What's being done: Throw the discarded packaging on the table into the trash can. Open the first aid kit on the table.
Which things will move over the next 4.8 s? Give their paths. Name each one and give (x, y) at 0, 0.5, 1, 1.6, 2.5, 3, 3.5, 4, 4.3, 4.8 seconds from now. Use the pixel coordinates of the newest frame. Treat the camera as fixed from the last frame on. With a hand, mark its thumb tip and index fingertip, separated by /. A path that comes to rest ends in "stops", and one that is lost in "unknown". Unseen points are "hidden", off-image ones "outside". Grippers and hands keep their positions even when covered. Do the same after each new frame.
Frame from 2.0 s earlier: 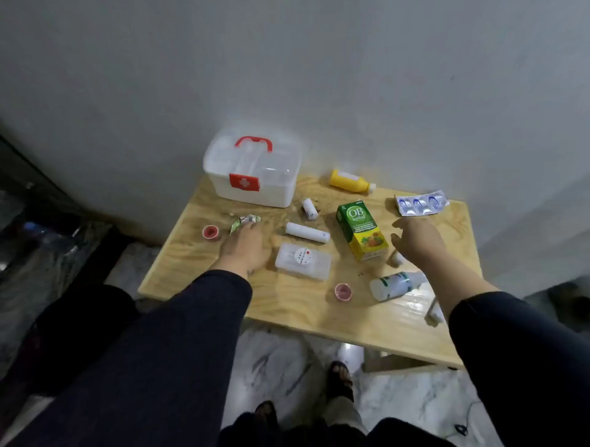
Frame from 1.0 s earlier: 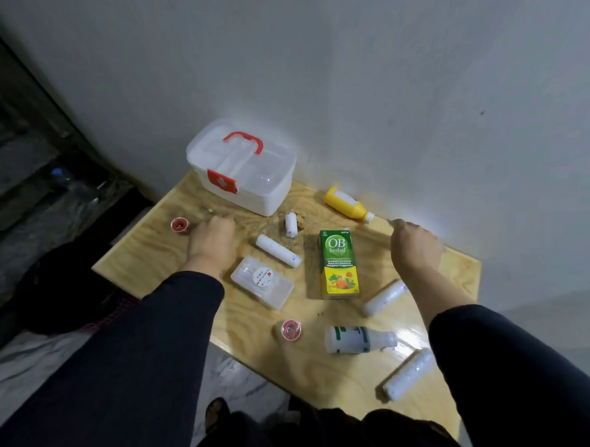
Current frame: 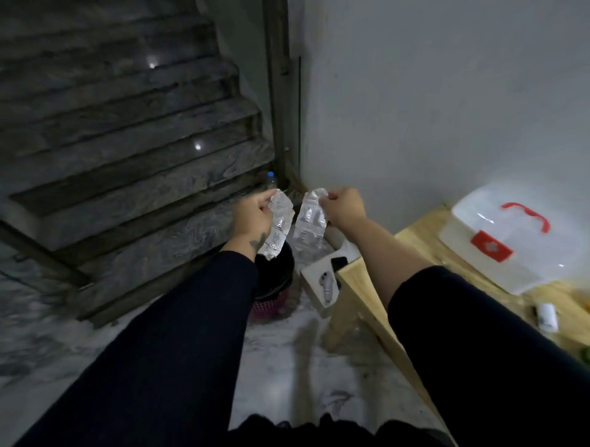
green and silver foil wrapper: (277, 223) (239, 205) (240, 226) hidden hidden hidden hidden hidden hidden hidden
silver and blue blister pack: (311, 221) (257, 204) (254, 221) (249, 246) hidden hidden hidden hidden hidden hidden
left hand: (265, 210)/(274, 190) (223, 198)/(231, 186) (229, 225)/(237, 216) (247, 219)/(252, 215) (426, 186)/(448, 180) (476, 228)/(511, 201) (469, 218)/(513, 199) (477, 227)/(511, 200) (493, 218)/(527, 190) (526, 175)/(556, 161)
right hand: (326, 202)/(329, 210) (268, 194)/(263, 190) (264, 217)/(261, 212) (261, 226)/(265, 221) (458, 217)/(475, 205) (493, 244)/(528, 220) (488, 258)/(522, 230) (494, 259)/(505, 241) (520, 237)/(561, 218) (520, 251)/(568, 258)

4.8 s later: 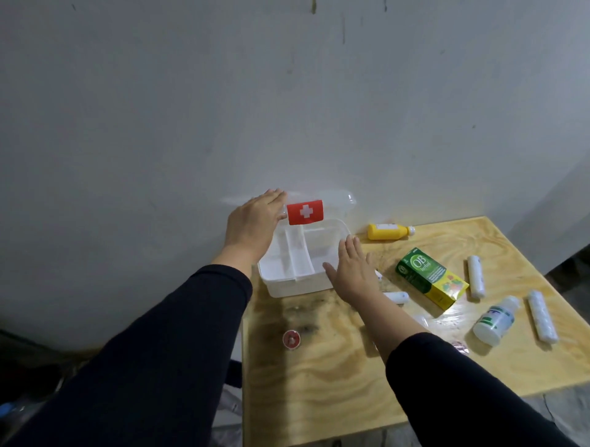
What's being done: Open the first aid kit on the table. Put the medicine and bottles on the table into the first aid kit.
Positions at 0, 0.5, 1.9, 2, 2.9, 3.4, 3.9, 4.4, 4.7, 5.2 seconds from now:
green and yellow OB Herbal box: (431, 278) (431, 278) (435, 274) (435, 273) (352, 249) (323, 264) (329, 280) stops
small clear plastic case: (417, 323) (417, 323) (417, 323) (417, 323) (417, 323) (417, 323) (417, 323) (402, 333) (403, 333) (399, 263)
left hand: (277, 212)/(282, 187) (275, 192)/(280, 175) (376, 287)/(363, 255) (377, 288)/(363, 255) (318, 286)/(287, 263) stops
right hand: (326, 259)/(346, 235) (333, 278)/(354, 252) (445, 294)/(452, 274) (445, 293)/(453, 272) (364, 251)/(364, 218) (334, 260)/(330, 253) (337, 267)/(334, 243) (411, 350)/(401, 309) (417, 351)/(406, 313) (412, 278)/(405, 243)

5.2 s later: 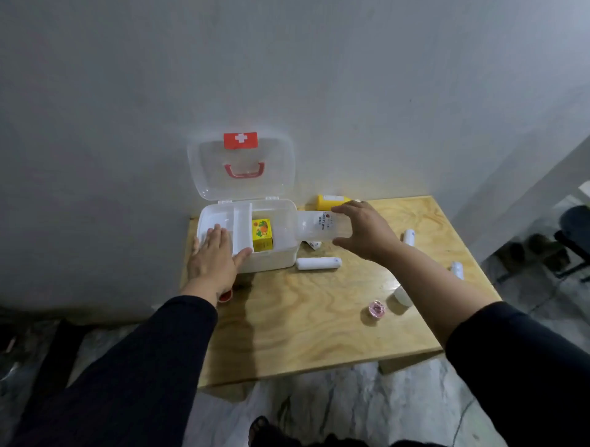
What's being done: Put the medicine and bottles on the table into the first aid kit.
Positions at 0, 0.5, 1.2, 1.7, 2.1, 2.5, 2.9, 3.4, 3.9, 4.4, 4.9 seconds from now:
small clear plastic case: (324, 225) (267, 222) (264, 228) stops
white bottle with green label: (404, 295) (404, 295) (404, 295) (404, 295) (417, 286) (416, 282) (368, 233) (285, 204) (276, 217) stops
left hand: (247, 246)/(221, 225) (248, 244)/(221, 223) (248, 245)/(222, 222) (249, 246)/(227, 226) (245, 247)/(222, 227) (246, 246)/(222, 226) (246, 245)/(221, 224) (247, 243)/(222, 223) (248, 243)/(222, 222) (248, 232)/(227, 216) (320, 195)/(321, 190)
right hand: (335, 239)/(333, 208) (278, 226)/(275, 209) (264, 232)/(264, 211) (368, 246)/(376, 232) (418, 280)/(423, 287) (406, 281)/(417, 289) (358, 242)/(370, 230) (278, 217)/(286, 195) (280, 220)/(279, 204) (295, 208)/(289, 188) (364, 211)/(359, 198)

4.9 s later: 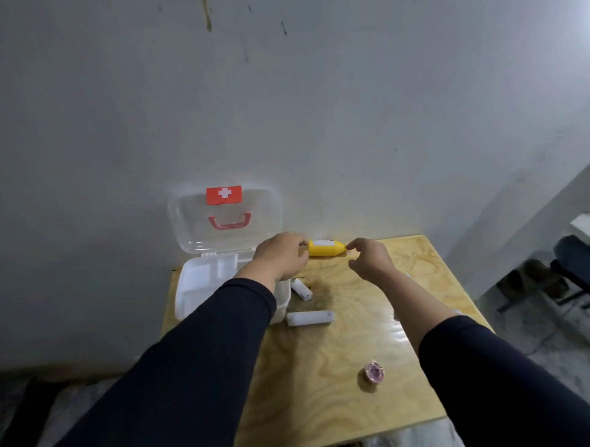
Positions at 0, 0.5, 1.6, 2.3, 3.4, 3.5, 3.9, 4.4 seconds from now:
yellow bottle with white cap: (325, 248) (328, 246) (300, 246) (267, 287) stops
thick white bandage roll: (459, 337) (459, 337) (459, 337) (459, 337) (459, 337) (463, 337) (434, 303) (412, 299)
left hand: (306, 248)/(308, 241) (319, 256)/(316, 253) (274, 283)/(269, 270) (252, 305)/(226, 275) (398, 301)/(393, 288) (400, 301)/(394, 289) (386, 293)/(379, 284) (377, 286)/(370, 278)
right hand: (354, 260)/(348, 245) (349, 247)/(342, 241) (305, 223)/(306, 208) (270, 276)/(265, 262) (466, 326)/(460, 326) (470, 320)/(473, 340) (442, 299)/(440, 297) (404, 287)/(412, 287)

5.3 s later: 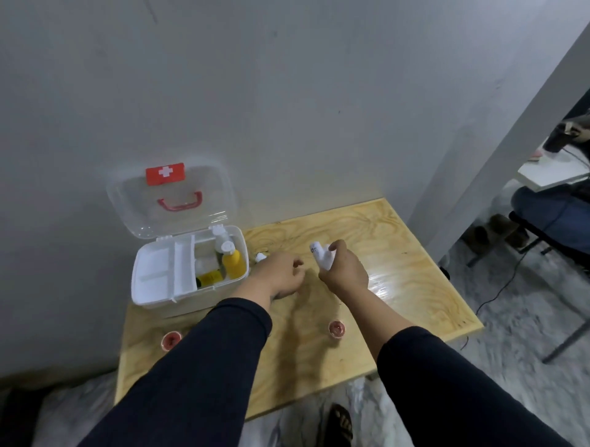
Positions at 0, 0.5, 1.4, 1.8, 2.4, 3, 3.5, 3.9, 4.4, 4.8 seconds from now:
thick white bandage roll: (329, 258) (212, 229) (211, 265) stops
long white bandage roll: (319, 254) (197, 228) (203, 276) stops
long white bandage roll: (265, 291) (265, 291) (265, 291) (265, 291) (261, 290) (251, 247) (147, 290) (178, 268) (181, 274) (180, 274)
short white bandage roll: (261, 257) (261, 257) (261, 257) (263, 260) (258, 275) (251, 230) (147, 277) (154, 289) stops
left hand: (302, 268)/(302, 261) (200, 274)/(192, 251) (188, 289)/(168, 268) (188, 287)/(168, 262) (188, 287)/(168, 262) (191, 289)/(162, 258) (150, 298)/(136, 278) (160, 291)/(149, 257) (163, 291)/(154, 261) (192, 264)/(197, 269)
right hand: (324, 265)/(330, 250) (191, 242)/(213, 203) (231, 238)/(222, 224) (263, 260)/(261, 253) (254, 296)/(258, 291) (244, 250)/(251, 244) (140, 296)/(157, 292) (154, 248)/(179, 251) (173, 250)/(194, 242) (238, 251)/(240, 248)

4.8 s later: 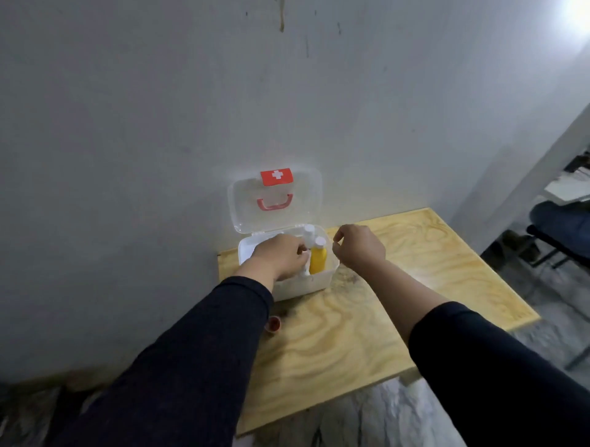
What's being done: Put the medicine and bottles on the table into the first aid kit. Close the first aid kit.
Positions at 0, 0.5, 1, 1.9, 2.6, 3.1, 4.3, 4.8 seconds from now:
white first aid kit with clear lid: (284, 243) (284, 243) (284, 243) (284, 243) (284, 243) (284, 243) (286, 245) (293, 259)
small cup with red lid: (414, 319) (414, 319) hidden hidden hidden (260, 247) (261, 250) hidden
small cup with red lid: (273, 323) (273, 323) (273, 323) (265, 329) (250, 245) stops
left hand: (306, 251)/(303, 258) (372, 306)/(364, 307) (336, 342)/(330, 344) (241, 338)/(238, 337) (270, 280)/(246, 253) (270, 280)/(244, 254) (236, 191)/(225, 190) (264, 257)/(245, 247)
right hand: (342, 242)/(338, 240) (413, 309)/(406, 299) (378, 319)/(363, 316) (263, 329)/(252, 325) (250, 243)/(242, 236) (259, 244)/(258, 238) (295, 188)/(284, 175) (326, 277)/(306, 258)

